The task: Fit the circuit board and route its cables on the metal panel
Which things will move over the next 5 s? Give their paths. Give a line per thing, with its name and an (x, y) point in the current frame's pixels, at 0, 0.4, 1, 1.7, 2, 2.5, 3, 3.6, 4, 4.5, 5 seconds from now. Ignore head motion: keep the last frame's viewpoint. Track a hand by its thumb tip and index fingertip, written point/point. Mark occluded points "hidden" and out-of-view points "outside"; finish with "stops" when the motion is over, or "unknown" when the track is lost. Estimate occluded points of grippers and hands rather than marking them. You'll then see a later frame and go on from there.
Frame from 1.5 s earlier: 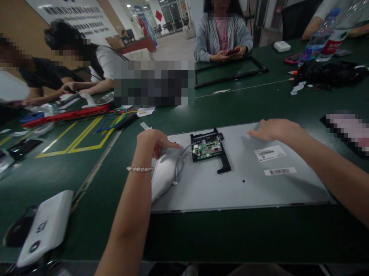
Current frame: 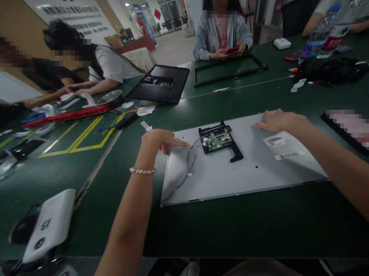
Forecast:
silver metal display panel: (241, 156) (245, 155) stops
green circuit board in black bracket with cables: (216, 139) (216, 139) (216, 139) (225, 138) (228, 142) (236, 145) (233, 146) (227, 140) (227, 138) (228, 140) (231, 143)
left hand: (189, 148)/(172, 153) (191, 147)/(172, 153) (196, 148)/(178, 150) (205, 138)/(195, 141) (207, 136)/(196, 141) (205, 135)/(196, 139) (226, 164)/(220, 129) (222, 166)/(219, 132) (220, 167)/(217, 132) (220, 167)/(214, 130) (222, 167)/(215, 129)
right hand: (253, 121)/(268, 113) (257, 120)/(270, 112) (250, 124)/(253, 109) (235, 146)/(224, 117) (239, 150)/(230, 119) (244, 154)/(236, 126) (244, 155)/(236, 128) stops

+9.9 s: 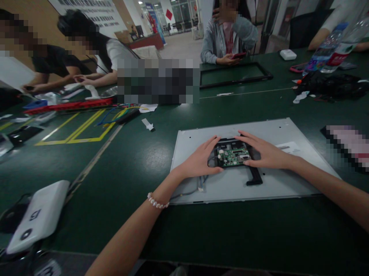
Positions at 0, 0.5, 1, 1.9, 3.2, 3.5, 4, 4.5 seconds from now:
silver metal display panel: (246, 160) (246, 160) (246, 160) (246, 160) (246, 160) (246, 160) (246, 160) (247, 168)
green circuit board in black bracket with cables: (234, 154) (233, 154) (233, 154) (235, 155) (236, 157) (236, 157) (236, 157) (237, 161)
left hand: (223, 173)/(222, 136) (223, 173)/(221, 137) (223, 173)/(222, 137) (224, 174)/(223, 138) (159, 130)/(155, 124) (158, 130)/(159, 128) (151, 129)/(153, 127) (151, 131)/(151, 124)
right hand: (245, 164)/(235, 138) (245, 164)/(235, 138) (245, 164)/(235, 138) (247, 165)/(236, 139) (255, 143)/(245, 132) (255, 144)/(245, 133) (253, 146)/(243, 135) (252, 156)/(244, 142)

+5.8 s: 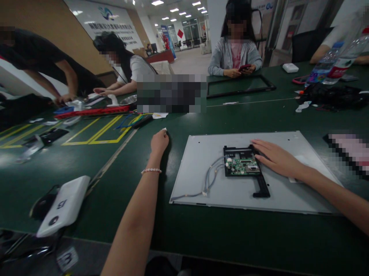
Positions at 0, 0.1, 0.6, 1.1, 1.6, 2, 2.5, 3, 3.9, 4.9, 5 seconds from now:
long white tape strip: (165, 130) (165, 131) (166, 131) (169, 132) (170, 133) (168, 135) (169, 136) (170, 137) (169, 138) (201, 149) (208, 154)
left hand: (165, 135)/(167, 131) (165, 135)/(167, 132) (163, 132)/(167, 129) (166, 134)/(169, 132) (167, 137)/(172, 133) (162, 136)/(164, 126) (168, 133)/(165, 126) (167, 134)/(168, 130) (168, 134)/(166, 133) (210, 144)/(211, 144) (218, 151)/(220, 151)

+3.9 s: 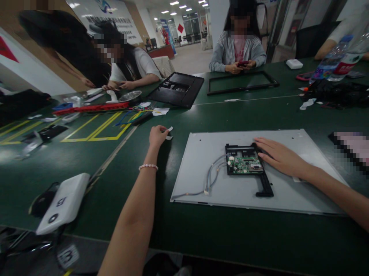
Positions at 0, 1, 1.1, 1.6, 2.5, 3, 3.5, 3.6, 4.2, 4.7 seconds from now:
long white tape strip: (169, 136) (202, 146) (209, 151) (207, 156) (207, 155) (210, 157) (212, 149) (206, 156) (208, 163) (208, 163)
short white tape piece: hidden hidden hidden hidden hidden (220, 147) (247, 144) (248, 145) (247, 146) (239, 144)
left hand: (168, 131)/(166, 130) (212, 142)/(213, 142) (220, 149)/(221, 149) (221, 156)/(221, 155) (220, 153)/(221, 152) (220, 154)/(222, 152) (219, 142)/(221, 143) (219, 143)/(221, 143) (220, 148)/(222, 150) (219, 146)/(221, 147)
right hand: (260, 156)/(253, 144) (262, 161)/(254, 146) (262, 161)/(254, 146) (260, 162)/(252, 141) (263, 156)/(255, 138) (229, 158)/(224, 160) (251, 144)/(248, 145) (253, 145)/(251, 145) (254, 147)/(249, 149) (244, 146)/(239, 147)

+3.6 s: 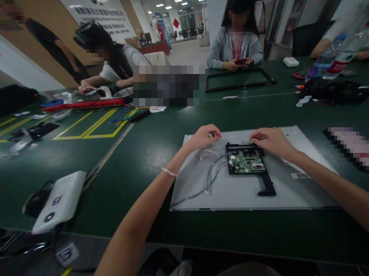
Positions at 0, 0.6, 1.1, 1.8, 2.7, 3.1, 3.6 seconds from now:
long white tape strip: (205, 152) (208, 159) (208, 159) (208, 159) (208, 161) (208, 162) (204, 163)
short white tape piece: (247, 140) (245, 141) (238, 140) (234, 141) stops
left hand: (218, 139)/(220, 139) (219, 144)/(222, 146) (218, 142)/(220, 143) (218, 147)/(220, 146) (211, 155)/(212, 155) (211, 155)/(212, 156) (205, 152)/(204, 153)
right hand: (252, 140)/(249, 141) (252, 143)/(247, 144) (243, 141)/(238, 143) (241, 145)/(235, 145) (241, 142)/(237, 143) (239, 144)/(234, 144) (242, 141)/(233, 141)

